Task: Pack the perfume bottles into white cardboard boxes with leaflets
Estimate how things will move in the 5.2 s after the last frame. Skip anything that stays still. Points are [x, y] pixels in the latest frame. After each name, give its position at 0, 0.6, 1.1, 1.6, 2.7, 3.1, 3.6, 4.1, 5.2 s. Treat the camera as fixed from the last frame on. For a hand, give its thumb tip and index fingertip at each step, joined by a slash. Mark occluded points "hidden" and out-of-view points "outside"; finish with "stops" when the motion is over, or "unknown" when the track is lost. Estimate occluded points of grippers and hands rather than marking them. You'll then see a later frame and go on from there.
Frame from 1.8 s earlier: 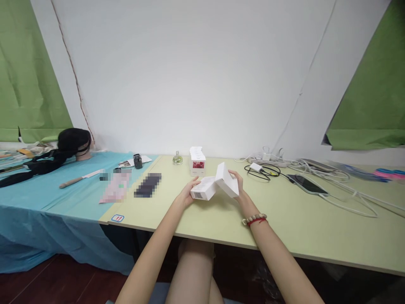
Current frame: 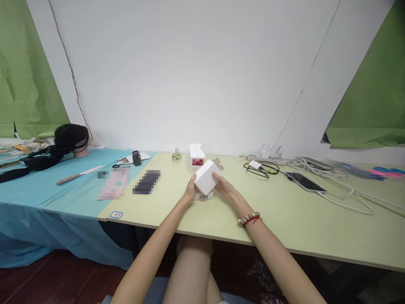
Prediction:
plain white cardboard insert: [207, 177] [217, 175] [206, 176] [205, 175] [203, 178] [201, 179] [202, 178] [201, 177] [216, 178]
left hand: [195, 173]/[205, 177] [204, 183]/[194, 178] [203, 181]/[202, 175] [200, 178]/[202, 171] [195, 173]/[200, 174] [193, 172]/[197, 174] [192, 170]/[197, 172] [192, 170]/[196, 172] [198, 178]/[198, 175]
right hand: [212, 173]/[207, 172] [227, 166]/[220, 167] [206, 166]/[209, 164] [213, 164]/[211, 167] [207, 178]/[212, 164] [207, 184]/[211, 176] [208, 187]/[209, 178] [207, 182]/[208, 170] unknown

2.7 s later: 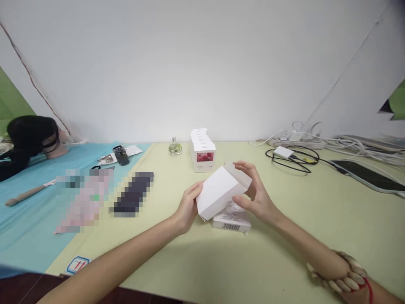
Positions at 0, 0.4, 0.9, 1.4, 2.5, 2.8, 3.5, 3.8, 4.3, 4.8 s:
plain white cardboard insert: [220, 192] [217, 194] [217, 191] [216, 190] [238, 185] [243, 184] [237, 182] [238, 174] [246, 168] [240, 176]
white box with printed text: [232, 219] [232, 219] [232, 219] [232, 219] [232, 219] [232, 219] [228, 223] [230, 223] [257, 230] [259, 230]
left hand: [204, 183]/[212, 181] [201, 181]/[208, 182] [199, 179]/[208, 178] [199, 178]/[206, 179] [210, 191]/[208, 182] [214, 196]/[209, 187] [219, 222]/[214, 198] [222, 219]/[220, 205] [224, 205]/[221, 195] [229, 215]/[232, 207]
right hand: [230, 196]/[234, 166] [228, 204]/[235, 188] [229, 206]/[228, 189] [228, 199]/[228, 177] unknown

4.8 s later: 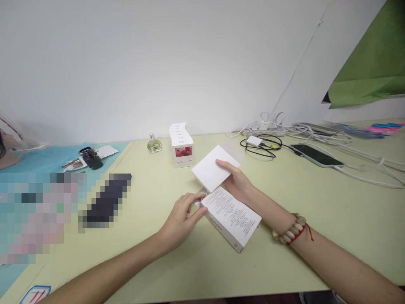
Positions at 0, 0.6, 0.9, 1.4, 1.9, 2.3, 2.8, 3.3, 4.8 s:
plain white cardboard insert: [215, 167] [213, 166] [213, 166] [213, 169] [213, 175] [212, 176] [212, 177] [206, 177] [187, 166]
white box with printed text: [230, 217] [219, 224] [199, 220] [199, 227] [200, 228] [200, 231] [201, 232] [198, 225] [188, 187]
left hand: [205, 206]/[208, 198] [198, 196]/[203, 201] [189, 187]/[194, 196] [204, 199]/[191, 191] [206, 204]/[193, 190] [207, 206]/[194, 192] [207, 206]/[193, 190] [202, 200]/[188, 184] [181, 188]/[178, 177]
right hand: [217, 161]/[214, 160] [216, 161]/[214, 158] [214, 164]/[212, 158] [214, 164]/[211, 159] [211, 170]/[207, 164] [209, 171]/[205, 168] [208, 173]/[203, 171] [204, 175]/[201, 171] [203, 184]/[197, 172]

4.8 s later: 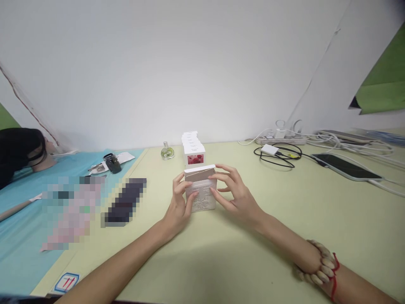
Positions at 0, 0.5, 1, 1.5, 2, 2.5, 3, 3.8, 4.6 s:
white box with printed text: [201, 193] [201, 193] [203, 196] [204, 207] [205, 210] [204, 198] [205, 197] [208, 200] [207, 200]
right hand: [215, 192]/[210, 179] [213, 194]/[208, 182] [220, 190]/[216, 181] [210, 196]/[210, 181] [210, 195]/[211, 188] [212, 198]/[214, 180] [211, 193]/[217, 180] [214, 193]/[209, 179] [213, 194]/[209, 177]

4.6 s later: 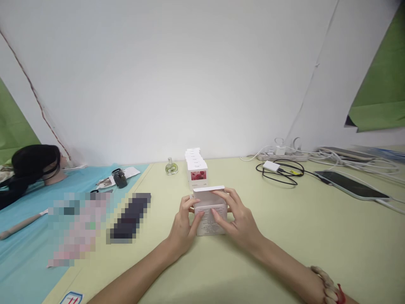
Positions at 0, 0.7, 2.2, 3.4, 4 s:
left hand: [198, 214]/[199, 202] [199, 213]/[200, 202] [197, 211]/[196, 197] stops
right hand: [215, 210]/[211, 194] [215, 210]/[210, 193] [215, 210]/[216, 187] [216, 207]/[219, 191] [216, 207]/[219, 195]

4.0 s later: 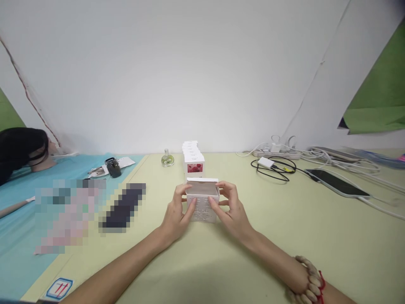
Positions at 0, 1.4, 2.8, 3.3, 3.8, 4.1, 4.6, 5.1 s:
white box with printed text: [203, 204] [203, 204] [199, 205] [201, 203] [207, 198] [207, 197] [209, 192] [212, 186]
round glass perfume bottle: [167, 159] [167, 159] [168, 160] [165, 162] [168, 171] [168, 171] [168, 172] [177, 182]
left hand: [193, 202]/[191, 186] [192, 199]/[188, 187] [166, 165]/[162, 161] [167, 170]/[163, 168] [172, 177]/[165, 167] [171, 174]/[163, 167] [169, 176]/[165, 169] [171, 183]/[175, 180]
right hand: [212, 199]/[216, 187] [213, 198]/[217, 187] [213, 223]/[210, 206] [214, 222]/[210, 205] [216, 208]/[214, 195] [216, 206]/[215, 193] [218, 204]/[218, 188] [222, 197]/[223, 182]

